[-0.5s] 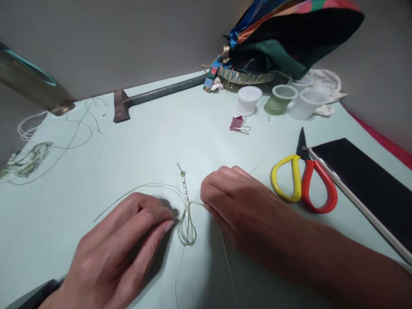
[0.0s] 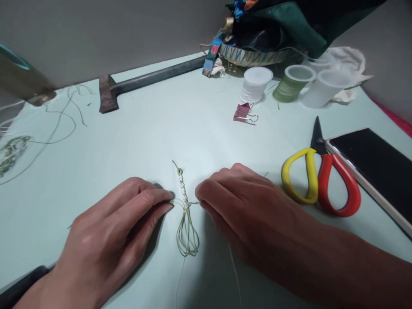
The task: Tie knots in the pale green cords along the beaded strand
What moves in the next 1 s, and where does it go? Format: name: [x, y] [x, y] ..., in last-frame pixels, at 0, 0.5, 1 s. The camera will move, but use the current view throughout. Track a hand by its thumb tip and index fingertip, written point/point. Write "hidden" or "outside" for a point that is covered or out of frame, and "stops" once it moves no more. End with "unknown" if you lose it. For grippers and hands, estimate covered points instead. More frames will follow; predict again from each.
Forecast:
left hand: [162, 206]/[176, 202] [162, 210]/[176, 207] [163, 218]/[179, 206]
right hand: [214, 198]/[204, 214] [206, 201]/[202, 214] [217, 208]/[215, 227]

